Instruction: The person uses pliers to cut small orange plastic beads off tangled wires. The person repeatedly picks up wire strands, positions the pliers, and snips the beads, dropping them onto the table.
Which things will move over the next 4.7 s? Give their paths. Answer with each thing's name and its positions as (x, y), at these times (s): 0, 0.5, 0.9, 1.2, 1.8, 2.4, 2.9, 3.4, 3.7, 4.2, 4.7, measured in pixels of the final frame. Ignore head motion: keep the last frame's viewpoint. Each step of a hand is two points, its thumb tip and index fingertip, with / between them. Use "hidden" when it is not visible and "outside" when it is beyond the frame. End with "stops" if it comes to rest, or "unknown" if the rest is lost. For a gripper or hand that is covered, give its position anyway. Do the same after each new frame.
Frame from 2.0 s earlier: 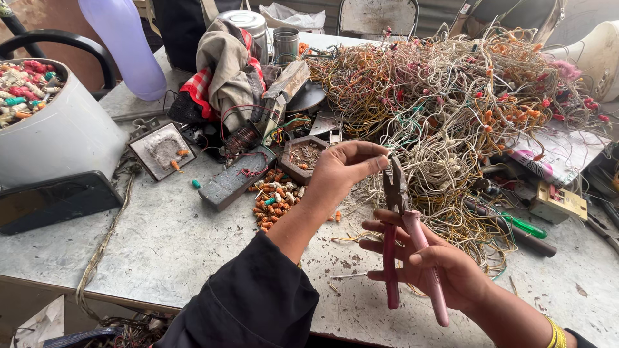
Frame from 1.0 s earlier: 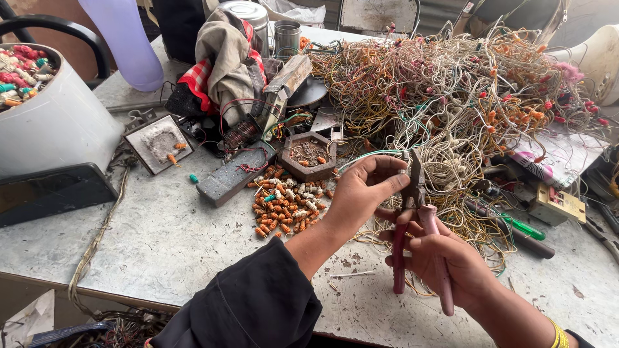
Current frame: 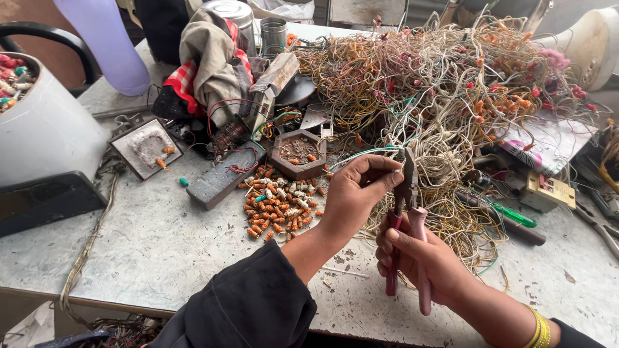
left hand: (399, 178)/(399, 169) (399, 177)/(401, 170) (394, 175)/(395, 167) (392, 173)/(393, 165) (392, 174)/(391, 165) (408, 180)/(398, 175) (396, 174)/(395, 173) (387, 165)/(389, 160) (389, 169)/(388, 153) (392, 183)/(395, 172) (396, 178)/(400, 167)
right hand: (394, 232)/(383, 227) (396, 231)/(388, 232) (401, 239)/(393, 218) (404, 243)/(395, 214) (411, 214)/(390, 218) (390, 229)/(385, 227) (394, 232)/(382, 221) (391, 233)/(381, 207) (391, 232)/(381, 205) (391, 232)/(378, 216) (399, 226)/(384, 199)

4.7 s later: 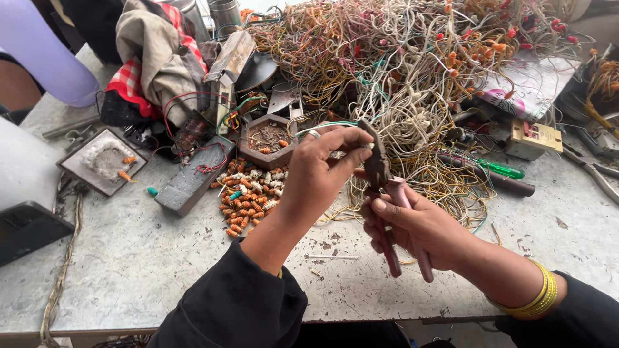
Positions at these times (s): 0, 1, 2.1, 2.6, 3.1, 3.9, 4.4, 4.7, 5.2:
pink-handled pliers: (383, 186) (381, 188) (444, 147) (408, 179) (390, 189) (473, 141) (481, 130) (470, 131) (455, 129)
green and white wire strand: (331, 124) (328, 122) hidden (323, 138) stops
tangled bunch of white wires: (408, 124) (408, 124) (408, 124) (408, 124) (408, 124) (408, 124) (408, 124) (408, 124) (395, 139)
left hand: (368, 153)/(371, 141) (362, 147)/(362, 134) (318, 116)/(303, 119) (274, 161)/(274, 159) (247, 160)/(237, 159) (349, 164)/(350, 140) (370, 171)/(379, 143) (375, 167)/(361, 167) (359, 167)/(357, 156)
right hand: (381, 203)/(363, 176) (381, 203)/(358, 178) (440, 152)/(426, 128) (405, 189)/(381, 168) (391, 201)/(366, 186) (469, 147)/(439, 137) (483, 128)/(460, 121) (466, 130)/(450, 118) (449, 132)/(436, 115)

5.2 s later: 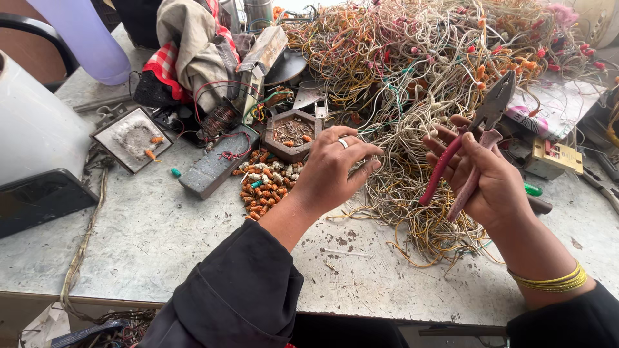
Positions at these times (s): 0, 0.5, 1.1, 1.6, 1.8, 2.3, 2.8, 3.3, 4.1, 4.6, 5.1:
pink-handled pliers: (476, 135) (449, 159) (428, 171) (420, 192) (396, 204) (392, 203) (397, 194) (404, 194) (465, 168) (549, 135) (529, 139)
tangled bunch of white wires: (416, 140) (415, 132) (415, 123) (403, 122) (408, 123) (425, 125) (437, 128) (433, 128) (428, 134) (428, 134) (424, 126)
left hand: (378, 165)/(377, 154) (403, 174)/(404, 146) (379, 154)/(379, 141) (364, 143)/(364, 132) (366, 144)/(366, 133) (375, 152)/(377, 141) (388, 166)/(394, 154) (388, 163)/(393, 152) (309, 155)/(302, 145) (397, 168)/(415, 166) (416, 155)/(416, 142)
right hand: (470, 138)/(457, 120) (437, 167)/(424, 142) (415, 184)/(405, 156) (416, 199)/(397, 181) (405, 214)/(377, 198) (400, 213)/(374, 195) (402, 208)/(380, 190) (400, 204)/(385, 204) (469, 173)/(433, 147) (572, 137)/(519, 125) (544, 146)/(493, 126)

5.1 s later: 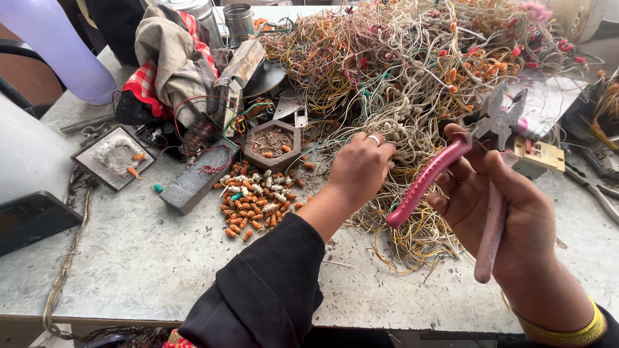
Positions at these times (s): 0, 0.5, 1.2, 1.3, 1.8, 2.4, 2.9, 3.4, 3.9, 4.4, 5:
pink-handled pliers: (485, 147) (409, 189) (390, 199) (393, 198) (400, 191) (408, 191) (405, 197) (375, 212) (387, 205) (403, 204) (409, 194)
tangled bunch of white wires: (397, 135) (389, 130) (407, 127) (409, 127) (412, 127) (414, 131) (391, 127) (399, 138) (406, 137) (395, 135) (379, 146)
left hand: (391, 163)/(391, 151) (362, 120)/(362, 114) (375, 145)/(378, 130) (376, 150)/(380, 139) (384, 161)/(392, 150) (394, 165)/(393, 155) (352, 137)/(358, 122) (363, 148)/(368, 136) (382, 173)/(391, 162) (388, 169)/(393, 158) (278, 145)/(275, 140)
right hand: (498, 153)/(452, 135) (415, 193)/(385, 175) (392, 213)/(376, 191) (393, 211)/(376, 195) (397, 207)/(382, 192) (393, 204)/(393, 201) (402, 200)/(389, 195) (385, 223)/(367, 199) (394, 213)/(377, 190) (394, 210)/(391, 192) (409, 198)/(395, 189)

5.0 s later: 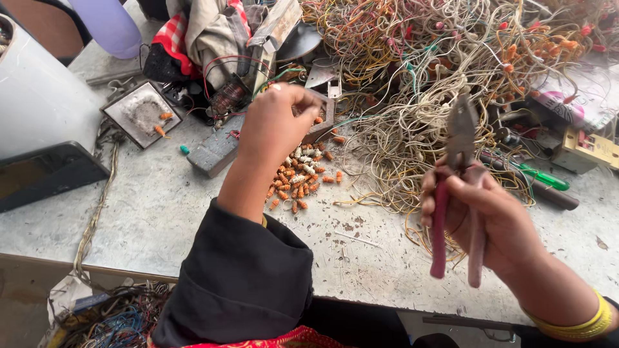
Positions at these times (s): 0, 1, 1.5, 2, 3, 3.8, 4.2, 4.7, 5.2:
pink-handled pliers: (458, 174) (482, 160) (550, 144) (517, 152) (408, 197) (405, 200) (408, 197) (425, 192) (429, 185)
tangled bunch of white wires: (430, 121) (430, 121) (449, 119) (444, 123) (439, 110) (449, 117) (461, 113) (475, 111) (477, 104)
left hand: (316, 110)/(312, 104) (359, 178)/(346, 143) (346, 142)/(359, 137) (379, 142)/(388, 139) (384, 99)/(387, 90) (396, 109)/(391, 101) (407, 136)/(411, 122) (432, 159)/(441, 142) (438, 152)/(443, 132)
right hand: (458, 178)/(442, 167) (485, 161)/(468, 151) (567, 141)/(540, 139) (527, 152)/(497, 141) (415, 201)/(394, 187) (409, 209)/(389, 188) (412, 207)/(395, 185) (429, 200)/(419, 166) (432, 202)/(429, 158)

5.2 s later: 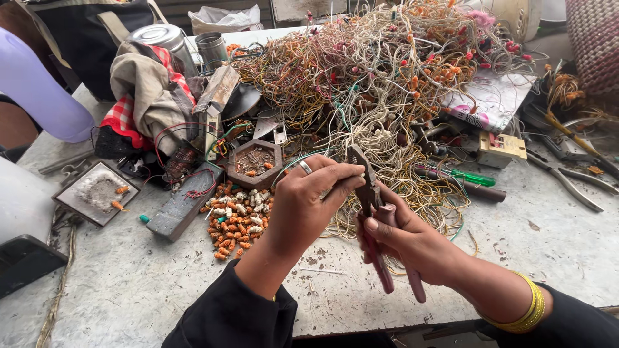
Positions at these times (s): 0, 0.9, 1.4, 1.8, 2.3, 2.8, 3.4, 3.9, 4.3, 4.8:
pink-handled pliers: (373, 207) (364, 222) (368, 215) (373, 214) (379, 216) (382, 215) (415, 197) (453, 167) (449, 172) (496, 162)
tangled bunch of white wires: (379, 137) (369, 145) (371, 147) (372, 145) (373, 149) (369, 147) (356, 161) (356, 161) (356, 161) (381, 153)
left hand: (360, 181)/(358, 165) (322, 147)/(322, 136) (360, 178)/(363, 167) (354, 177)/(360, 167) (364, 185)/(365, 175) (367, 188)/(369, 176) (279, 165)/(280, 162) (291, 180)/(287, 164) (297, 173)/(306, 162) (318, 154)/(321, 139)
right hand: (377, 222)/(370, 183) (364, 225)/(353, 211) (372, 219)/(360, 203) (376, 219)/(364, 201) (368, 229)/(356, 215) (373, 228)/(355, 231) (406, 197)/(391, 208) (460, 150)/(425, 168) (437, 192)/(416, 167) (505, 153)/(475, 161)

